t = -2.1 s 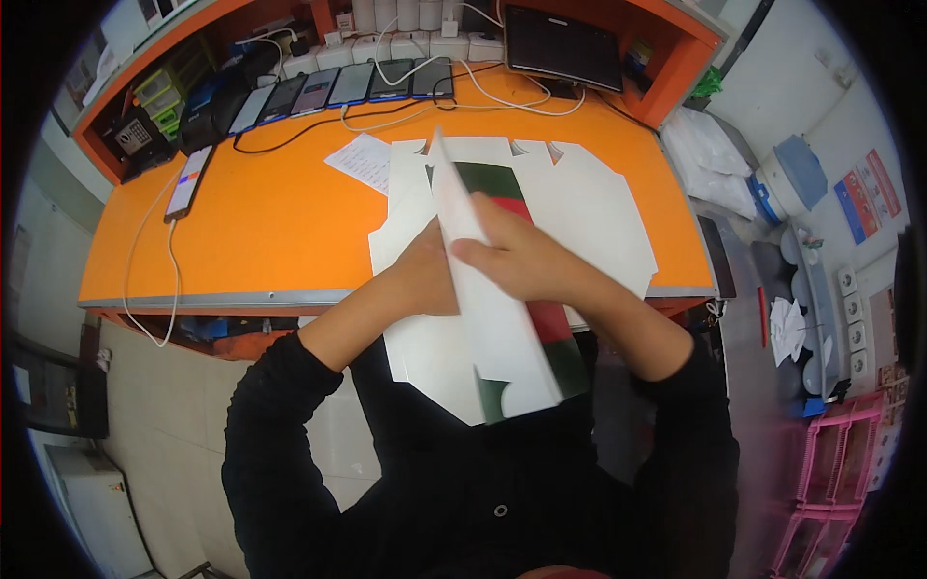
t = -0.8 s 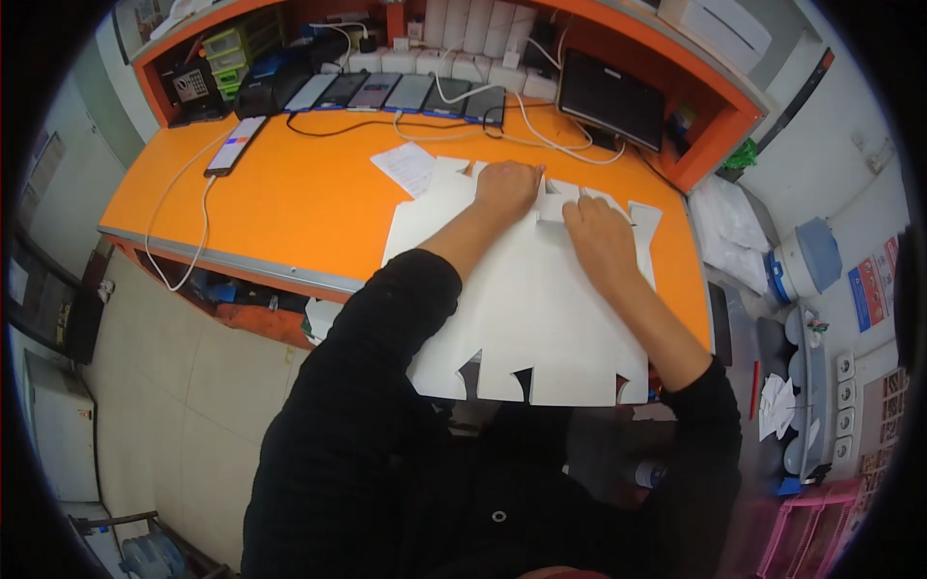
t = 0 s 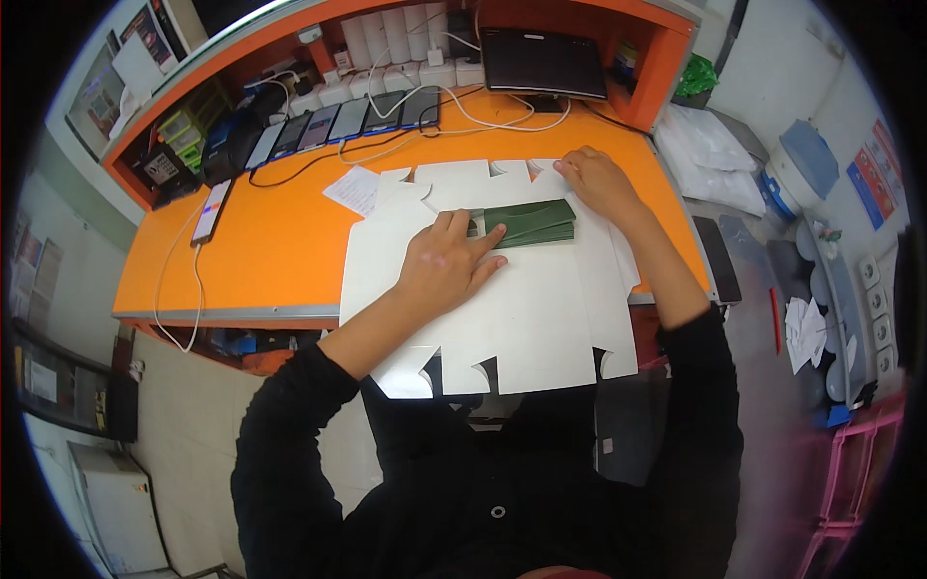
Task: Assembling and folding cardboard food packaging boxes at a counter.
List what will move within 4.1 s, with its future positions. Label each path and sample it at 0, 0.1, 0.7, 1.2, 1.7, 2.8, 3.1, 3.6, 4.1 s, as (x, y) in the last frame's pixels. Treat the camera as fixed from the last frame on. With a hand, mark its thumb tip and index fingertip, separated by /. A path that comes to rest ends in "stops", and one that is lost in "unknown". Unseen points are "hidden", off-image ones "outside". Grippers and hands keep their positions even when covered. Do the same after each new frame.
stack of flat cardboard box blanks: (500, 282) (507, 280) (495, 279) (583, 165) (510, 231) (479, 277) (497, 278) (496, 274) (501, 345)
left hand: (499, 261)/(501, 227) (501, 259)/(502, 229) (507, 192)/(507, 166) (485, 56)/(444, 8) (416, 178)/(416, 168) (439, 250)/(443, 220) (468, 261)/(465, 224) (451, 241)/(450, 203) (397, 319)/(387, 313)
right hand: (552, 162)/(558, 163) (554, 162)/(566, 162) (522, 421)/(522, 417) (736, 234)/(737, 201) (494, 140)/(470, 108) (494, 252)/(494, 220) (522, 161)/(537, 167) (554, 230)/(560, 196) (541, 322)/(550, 318)

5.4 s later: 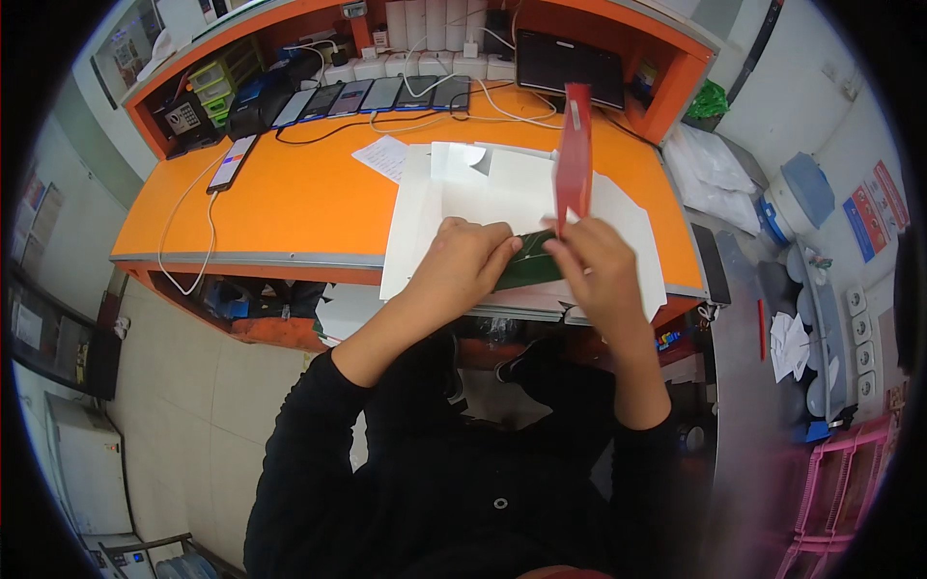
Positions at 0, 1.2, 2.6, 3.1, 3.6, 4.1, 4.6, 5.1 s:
red and green cardboard food box: (510, 203) (536, 193) (325, 176) (296, 185) stops
red and green cardboard food box: hidden hidden hidden (498, 234) (503, 215) (514, 209) (536, 210) (509, 205)
left hand: (518, 240)/(497, 252) (473, 237)/(475, 226) (286, 221)/(291, 213) (421, 301)/(414, 274) (433, 257)/(422, 247) (510, 262)/(499, 256) (513, 230)/(487, 255) (521, 251)/(504, 256)
right hand: (549, 240)/(558, 227) (540, 243)/(542, 249) (519, 312)/(519, 295) (533, 282)/(529, 281) (551, 236)/(554, 245) (526, 265)/(530, 257) (603, 213)/(628, 183) (550, 250)/(551, 239)

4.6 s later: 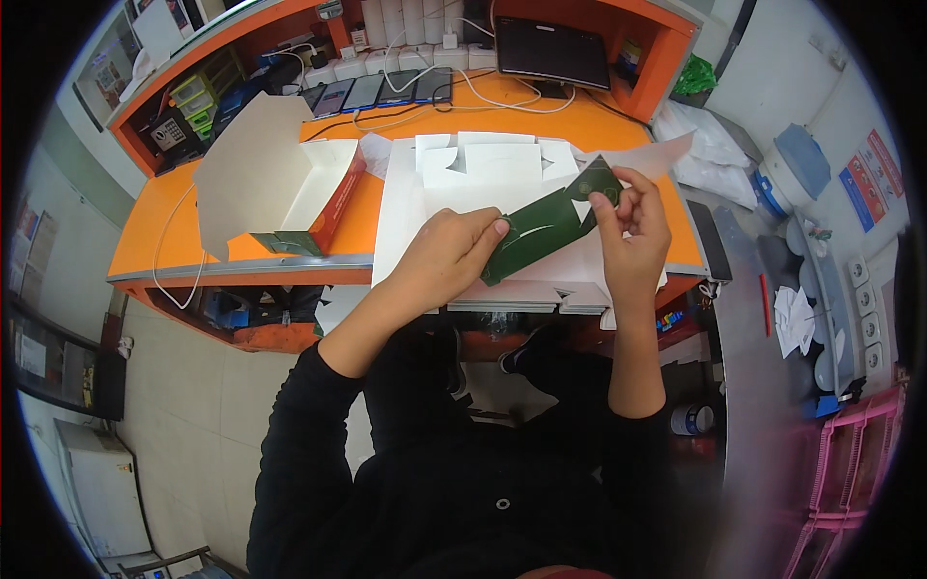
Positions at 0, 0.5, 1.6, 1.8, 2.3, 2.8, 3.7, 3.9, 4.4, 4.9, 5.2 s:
red and green cardboard food box: (290, 185) (290, 185) (290, 185) (290, 185) (290, 185) (290, 185) (302, 189) (303, 188) (313, 183) (270, 222) (289, 250)
red and green cardboard food box: (529, 195) (501, 192) (531, 187) (525, 182) (524, 189) (519, 183) (559, 187) (565, 170) (574, 133) (257, 176) (279, 181)
left hand: (506, 217)/(481, 244) (516, 238)/(499, 244) (479, 275)/(496, 253) (468, 230)/(468, 222) (491, 234)/(491, 233) (513, 244)/(526, 238) (267, 214)/(280, 195) (304, 189)/(282, 160) (307, 166)/(281, 135) (334, 229)/(328, 213) (344, 238)/(340, 220)
right hand: (597, 195)/(622, 162) (545, 235)/(546, 224) (544, 262)/(549, 256) (540, 239)/(542, 248) (582, 263)/(577, 254) (561, 255)/(561, 236) (641, 209)/(617, 212) (641, 214)/(626, 215) (627, 216)/(602, 186) (307, 186)/(251, 176) (321, 191)/(300, 179)

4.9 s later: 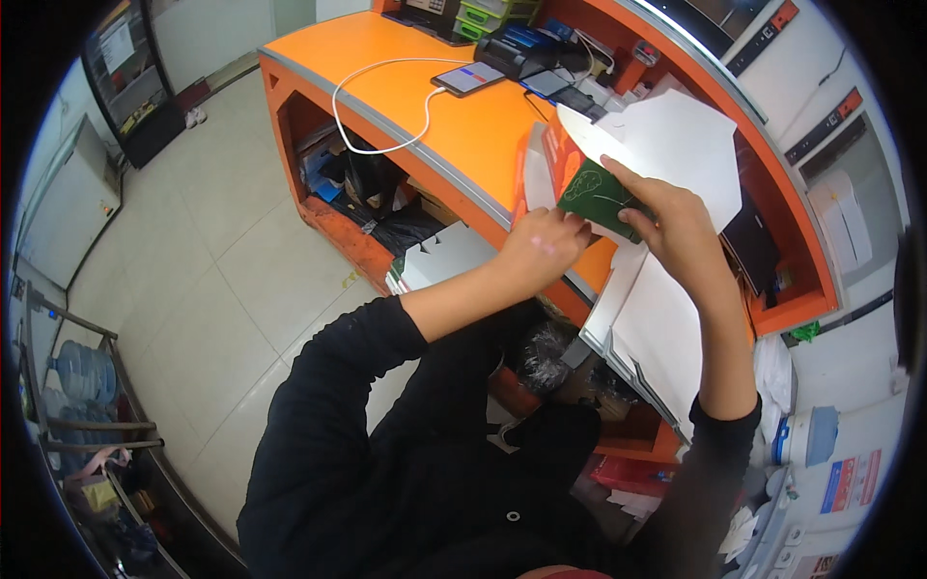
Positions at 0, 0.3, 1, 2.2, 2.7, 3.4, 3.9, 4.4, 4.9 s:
red and green cardboard food box: (533, 181) (530, 218) (544, 231) (548, 234) (531, 244) (578, 251) stops
red and green cardboard food box: (616, 166) (582, 168) (581, 174) (590, 180) (584, 180) (591, 191) stops
red and green cardboard food box: hidden hidden hidden hidden hidden (678, 342) (700, 348) (709, 357) (708, 349)
left hand: (575, 241)/(582, 225) (582, 256)/(590, 241) (540, 235)/(540, 194) (545, 159)/(546, 150) (575, 125)/(559, 122) (608, 351)/(615, 335) (658, 340)/(652, 331) (680, 377)/(680, 368) (689, 358)/(667, 358)
right hand: (628, 212)/(605, 156) (599, 208)/(593, 183) (579, 229)/(574, 207) (544, 231)/(557, 211) (544, 243)/(546, 220) (656, 405)/(660, 389) (712, 383)/(705, 382) (710, 400)/(710, 397) (705, 386)/(715, 382)

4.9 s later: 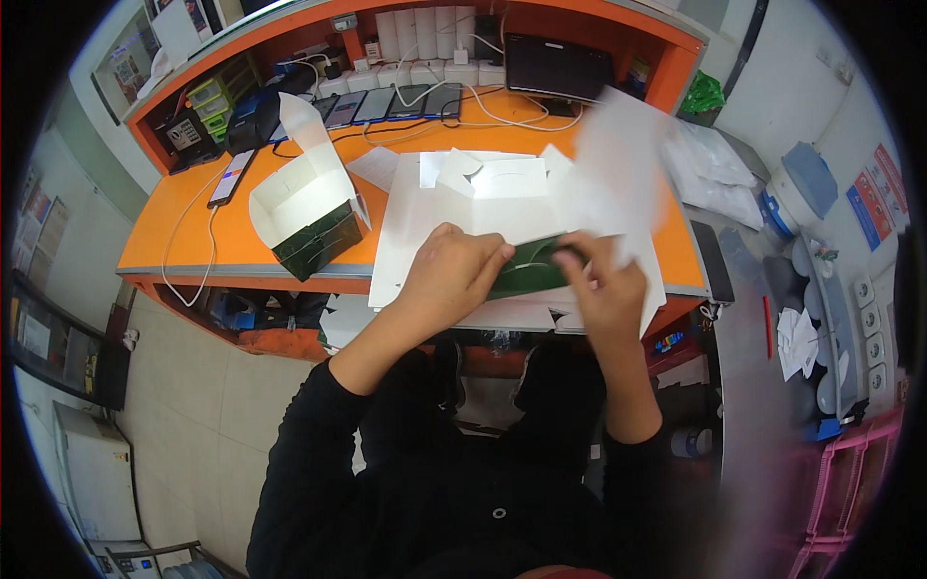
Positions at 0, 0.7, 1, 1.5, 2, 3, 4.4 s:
red and green cardboard food box: (306, 197) (306, 197) (306, 197) (306, 197) (306, 197) (306, 197) (305, 242)
red and green cardboard food box: (529, 217) (582, 266) (517, 228) (517, 222) (524, 205) (531, 206) (266, 181)
left hand: (509, 246)/(490, 264) (444, 185)/(459, 182) (439, 203)/(448, 176) (453, 304)/(472, 271) (487, 240)/(480, 236) (502, 261)/(509, 265) (348, 240)/(337, 213)
right hand: (563, 256)/(571, 242) (737, 220)/(693, 226) (548, 289)/(546, 236) (545, 332)/(552, 315) (548, 261)/(548, 258) (564, 288)/(572, 268) (314, 182)/(269, 174)

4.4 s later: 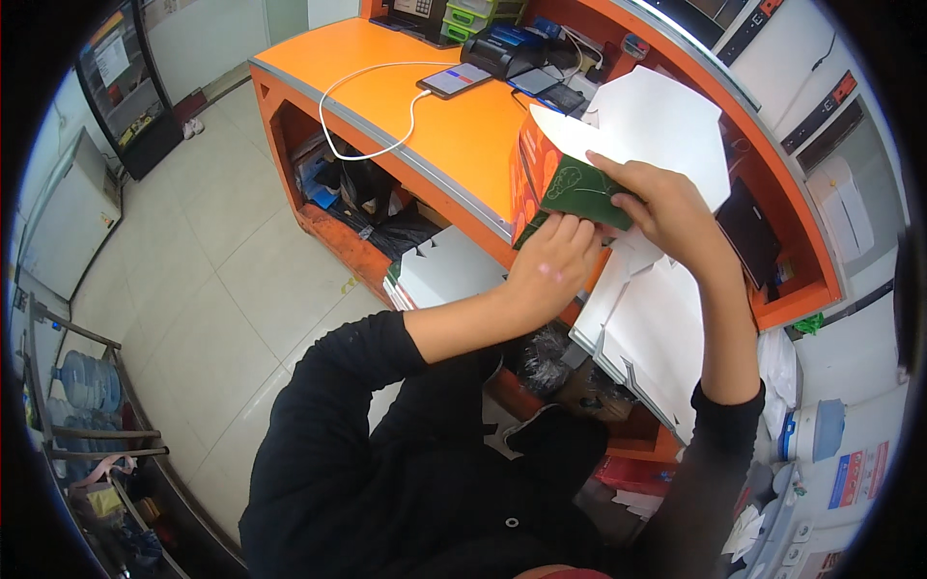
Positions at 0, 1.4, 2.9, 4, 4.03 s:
red and green cardboard food box: (529, 234) (532, 242) (553, 244) stops
red and green cardboard food box: (536, 214) (536, 228) (560, 227) stops
red and green cardboard food box: (601, 159) (580, 165) (581, 179) stops
left hand: (584, 253)/(592, 223) (518, 224)/(516, 213) (612, 358)/(615, 334) (640, 399)/(657, 382) (643, 398)/(659, 379)
right hand: (618, 194)/(592, 148) (548, 206)/(558, 190) (646, 402)/(654, 390) (658, 398)/(652, 386) (657, 399)/(651, 388)

